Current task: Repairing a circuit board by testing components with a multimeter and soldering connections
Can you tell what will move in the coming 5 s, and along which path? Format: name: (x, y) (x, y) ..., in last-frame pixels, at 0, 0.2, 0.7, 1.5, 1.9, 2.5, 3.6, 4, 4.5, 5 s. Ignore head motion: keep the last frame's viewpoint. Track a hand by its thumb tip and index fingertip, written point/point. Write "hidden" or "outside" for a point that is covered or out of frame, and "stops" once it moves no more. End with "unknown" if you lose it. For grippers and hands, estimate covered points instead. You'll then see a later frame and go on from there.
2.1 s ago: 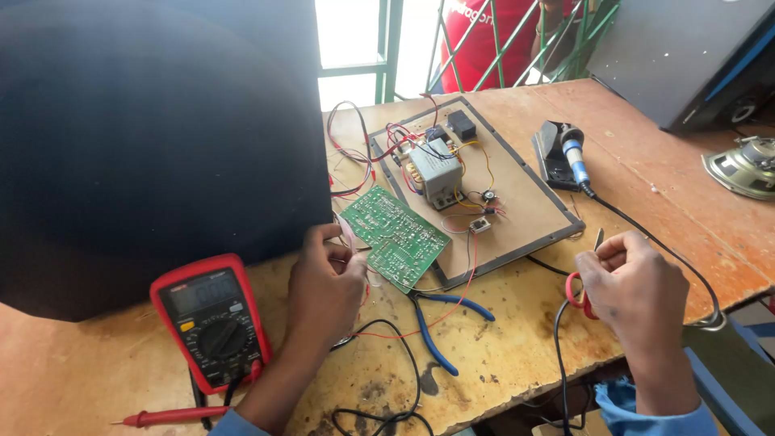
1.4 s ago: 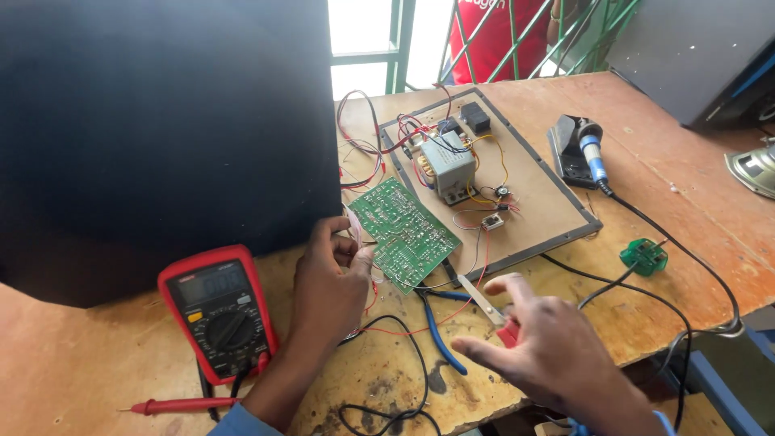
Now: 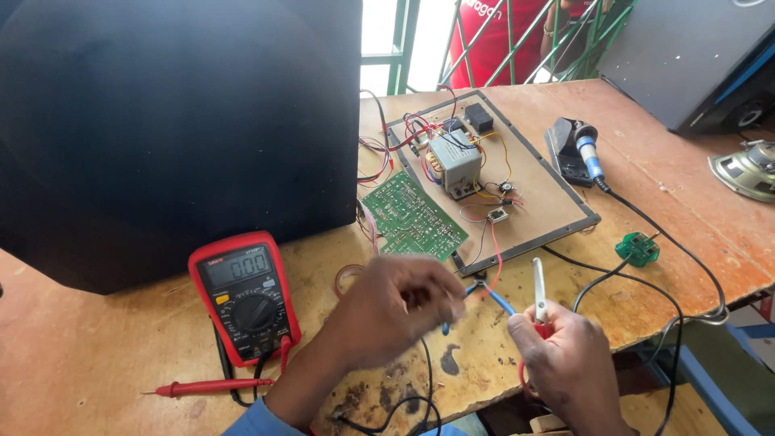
red-handled scissors: (540, 322) (616, 335) (399, 314) (106, 373) (128, 357) stops
blue-handled cutting pliers: (480, 298) (537, 291) (304, 293) (43, 325) (42, 277) (43, 333) stops
green circuit board: (414, 222) (414, 222) (414, 222) (414, 222) (414, 222) (414, 222) (414, 222) (414, 222) (402, 210) (391, 211)
red digital multimeter: (245, 298) (245, 298) (245, 298) (245, 298) (245, 298) (251, 296) (214, 280) stops
red tape roll: (349, 280) (349, 280) (349, 280) (349, 280) (349, 280) hidden (299, 271) (260, 258) stops
coil of solder wire: hidden (353, 326) (353, 326) (353, 326) (353, 326) (353, 326) (353, 326) (368, 313) hidden hidden
left hand: (462, 308)/(464, 308) (410, 245)/(403, 214) (304, 269)/(309, 247) (37, 296)/outside (92, 277)/(33, 271) (193, 244)/outside (230, 256)/(224, 263) (367, 322)/(355, 322) (357, 254)/(350, 217) (359, 255)/(365, 242)
right hand: (515, 316)/(524, 343) (582, 320)/(586, 339) (353, 315)/(378, 342) (100, 409)/(121, 364) (346, 319)/(360, 298) (300, 332)/(305, 312) (337, 282)/(324, 270) (400, 210)/(408, 222) (389, 282)/(389, 258) (375, 274)/(385, 258)

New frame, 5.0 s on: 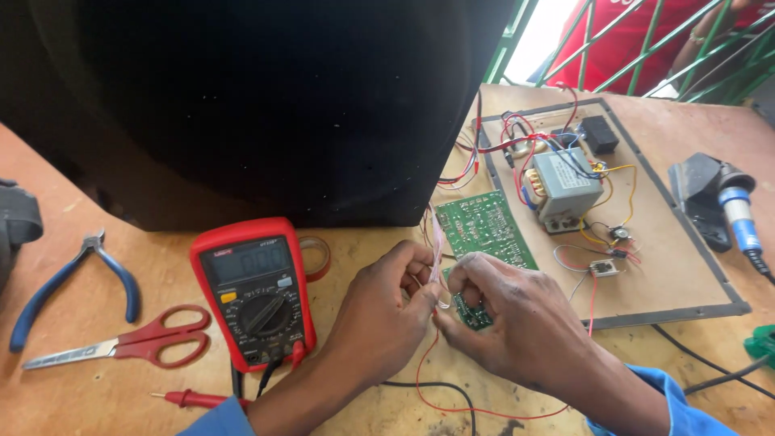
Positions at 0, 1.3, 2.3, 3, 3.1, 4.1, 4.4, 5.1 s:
green circuit board: (482, 242) (481, 258) stops
green power plug: (763, 345) (763, 345) (763, 345) (763, 345) (763, 345) outside outside outside
left hand: (430, 287)/(438, 271) (440, 276)/(446, 272) (467, 298)/(450, 278) (446, 295)/(432, 255) (445, 297)/(430, 252) outside outside outside
right hand: (443, 314)/(461, 298) (530, 234)/(539, 253) (510, 277)/(519, 282) (499, 279)/(507, 281) (504, 270)/(509, 273) outside outside outside

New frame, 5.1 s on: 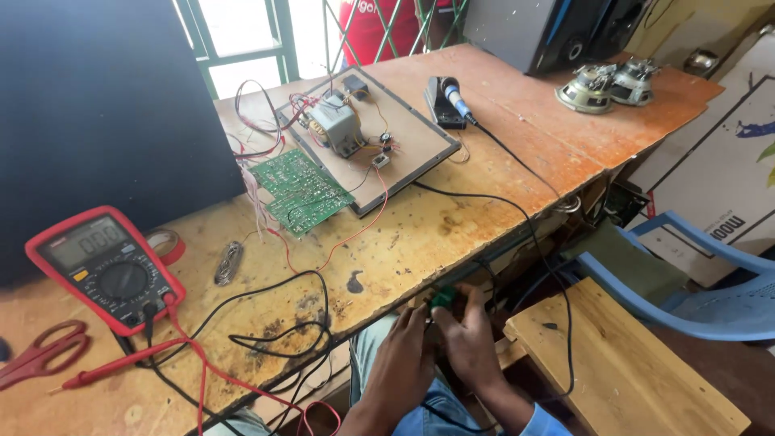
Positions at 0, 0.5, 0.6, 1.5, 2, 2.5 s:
green power plug: (443, 299) (439, 283) hidden hidden hidden hidden
left hand: (429, 348)/(431, 305) (424, 318)/(425, 302) (423, 323)/(422, 305) outside outside outside
right hand: (438, 309)/(450, 290) (424, 288)/(444, 280) (421, 285)/(443, 279) unknown

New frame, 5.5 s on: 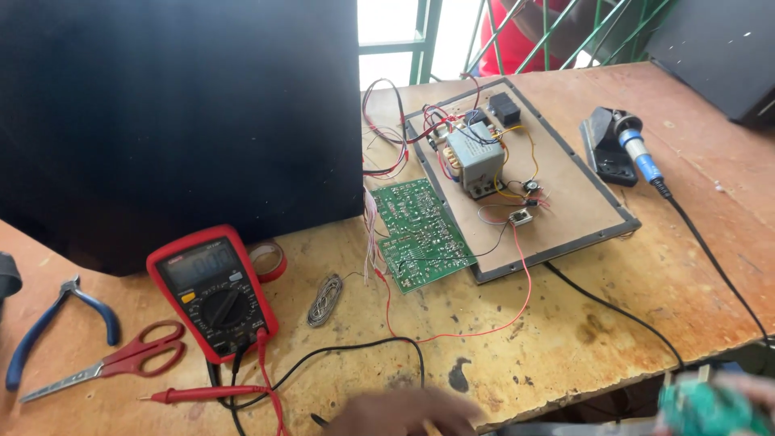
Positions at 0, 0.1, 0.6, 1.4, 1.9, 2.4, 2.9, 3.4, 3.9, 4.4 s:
green circuit board: (420, 234) (420, 234) (420, 234) (422, 237) (430, 231) (435, 235) (431, 229) (425, 219) (425, 217) (420, 216)
green power plug: (702, 409) (710, 329) hidden hidden hidden hidden hidden hidden hidden hidden
pink and white ribbon cable: (371, 228) (371, 228) (364, 238) (372, 212) (387, 219) (388, 230) (384, 239) (392, 234) (394, 226) (387, 226)
left hand: (459, 435)/(485, 415) (410, 365)/(423, 330) (366, 270)/(362, 246) (393, 233)/(393, 238) (419, 255)/(408, 239) (431, 277)/(409, 256) (436, 285)/(404, 265) (413, 275)/(411, 250) (410, 261)/(387, 234) (148, 302)/(127, 285)
right hand: (690, 398)/(663, 393) (722, 326)/(699, 305) (633, 198)/(657, 190) (437, 258)/(440, 241) (461, 247)/(454, 250) (467, 259)/(456, 255) (463, 260)/(450, 253) (462, 244)/(461, 248) (474, 244)/(455, 248) (407, 319)/(400, 306)

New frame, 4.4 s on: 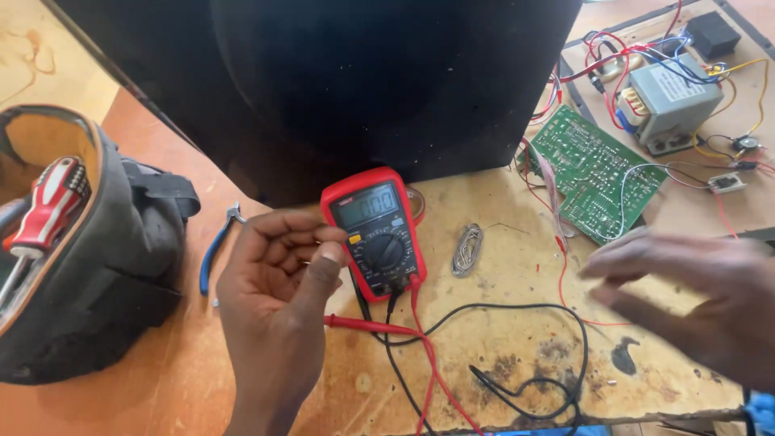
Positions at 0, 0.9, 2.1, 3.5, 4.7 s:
red test probe: (368, 326) (276, 399) hidden (568, 259) (534, 298)
black test probe: (361, 300) (361, 300) (518, 328) (664, 324) (676, 229)
left hand: (337, 244)/(316, 225) (285, 346)/(300, 350) (548, 375)/(524, 408) (603, 258)/(604, 259) (576, 248)/(596, 241)
right hand: (596, 294)/(583, 278) (579, 242)/(541, 247) (583, 355)/(510, 329) (627, 287)/(617, 251) (680, 245)/(653, 217)

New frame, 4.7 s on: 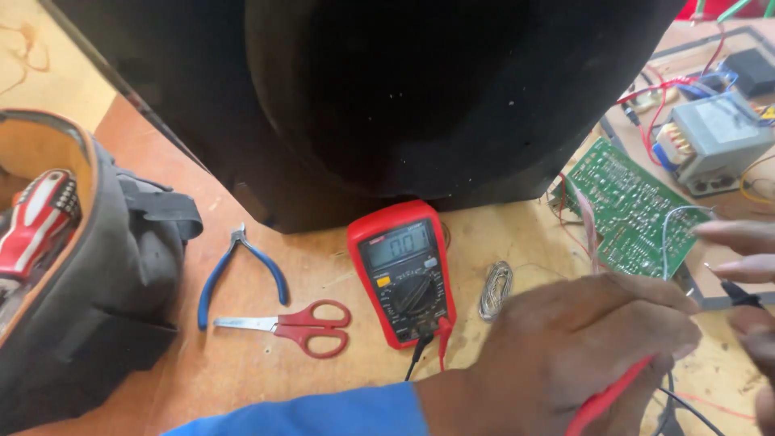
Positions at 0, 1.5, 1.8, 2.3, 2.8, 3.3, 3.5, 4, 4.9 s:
red digital multimeter: (402, 274) (394, 302) (399, 303) (452, 269) hidden hidden hidden hidden hidden
red test probe: (609, 395) (379, 233) (385, 240) (621, 341) (623, 310) (593, 293) (586, 295) (576, 287) (586, 295)
black test probe: (745, 299) (458, 367) (447, 376) outside (682, 379) (716, 355) (746, 332) (723, 376) (772, 374)
left hand: (660, 336)/(686, 331) (439, 231)/(427, 230) (441, 231)/(432, 230) (665, 322)/(665, 333) (611, 340)/(623, 320) (610, 290)/(609, 288) (603, 292)/(604, 288) (591, 298)/(582, 288) (598, 317)/(601, 283)
right hand: (747, 317)/(711, 279) (414, 326)/(384, 309) (411, 349)/(393, 322) (742, 365)/(697, 325) (668, 355)/(653, 318) (669, 326)/(667, 290) (709, 307)/(690, 292) (730, 327)/(676, 305) outside/(747, 335)

